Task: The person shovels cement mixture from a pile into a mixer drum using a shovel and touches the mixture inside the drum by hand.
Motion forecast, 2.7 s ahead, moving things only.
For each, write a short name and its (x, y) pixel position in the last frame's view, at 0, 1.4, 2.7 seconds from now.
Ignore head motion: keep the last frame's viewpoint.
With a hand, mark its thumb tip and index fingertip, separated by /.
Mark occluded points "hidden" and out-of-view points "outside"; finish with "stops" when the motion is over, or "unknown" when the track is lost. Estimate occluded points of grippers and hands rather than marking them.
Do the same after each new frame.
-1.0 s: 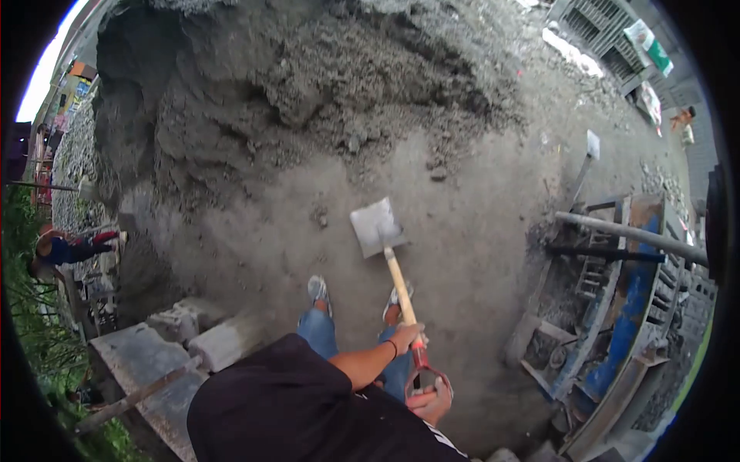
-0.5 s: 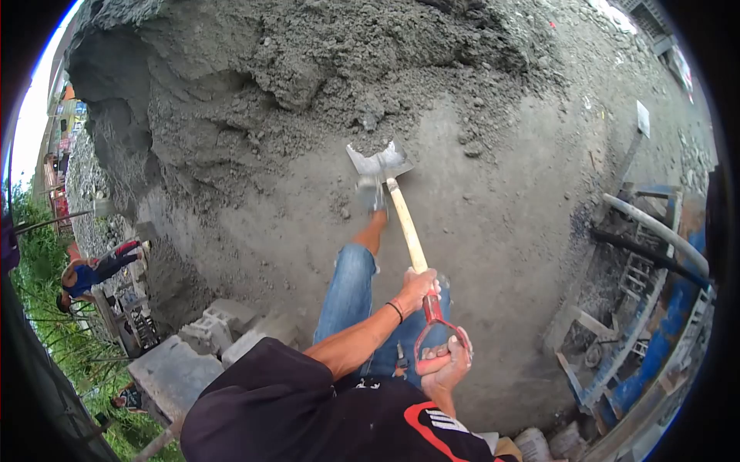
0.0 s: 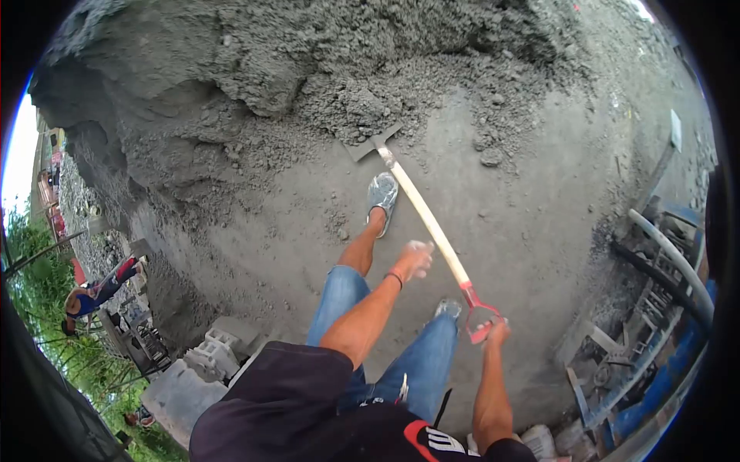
shovel with wooden shaft and red grip: (428, 219) (404, 403) (159, 426)
left hand: (435, 243)/(428, 250) (412, 378)/(413, 379) (145, 416)/(149, 415)
right hand: (495, 315)/(495, 316) outside outside

